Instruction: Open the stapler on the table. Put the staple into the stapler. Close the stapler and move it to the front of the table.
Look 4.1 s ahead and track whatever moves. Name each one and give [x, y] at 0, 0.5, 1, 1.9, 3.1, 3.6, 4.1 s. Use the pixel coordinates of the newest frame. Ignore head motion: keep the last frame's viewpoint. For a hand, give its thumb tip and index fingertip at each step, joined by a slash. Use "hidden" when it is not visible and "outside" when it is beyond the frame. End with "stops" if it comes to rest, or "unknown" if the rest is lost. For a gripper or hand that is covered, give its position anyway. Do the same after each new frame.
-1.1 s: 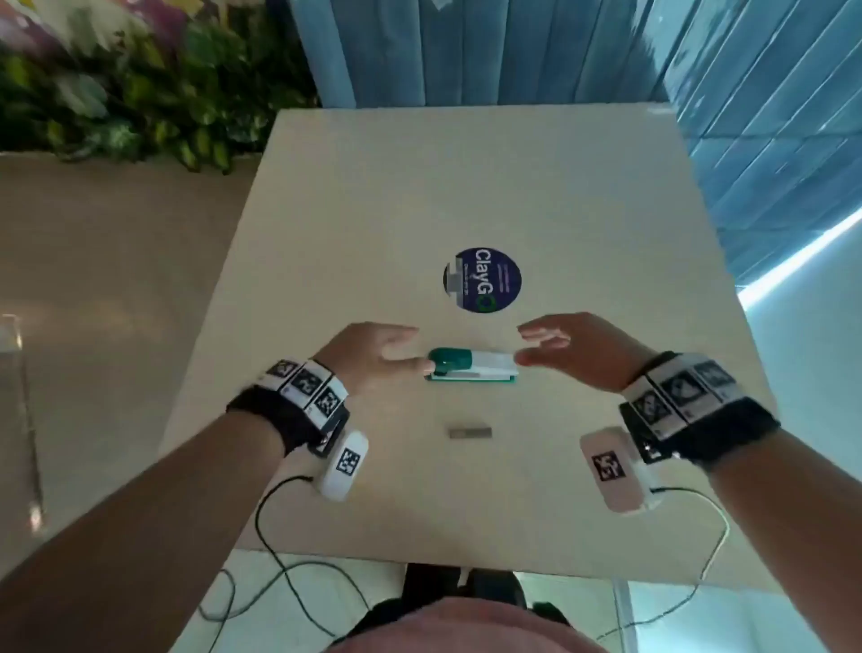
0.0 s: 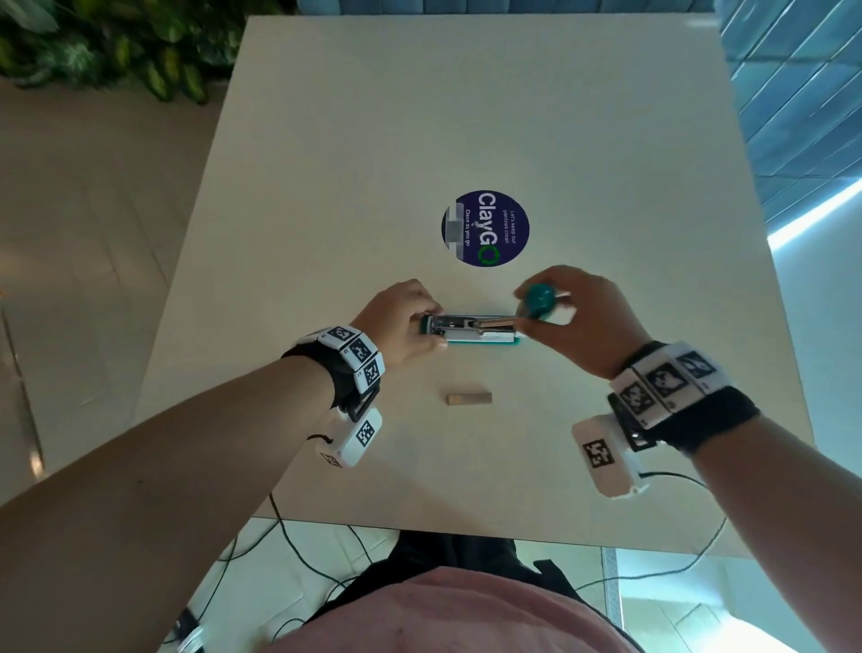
strip of metal staples: [469, 397] [469, 397] [470, 398] [462, 323] [459, 324] [459, 324] hidden
left hand: [445, 346]/[444, 317] [443, 344]/[441, 317] [477, 408]/[471, 380] [462, 327]/[464, 325] [438, 344]/[439, 315] stops
right hand: [518, 323]/[517, 297] [574, 340]/[574, 320] [578, 345]/[578, 317] [580, 344]/[580, 314] [583, 344]/[583, 319] [520, 320]/[514, 284] [467, 329]/[456, 305]

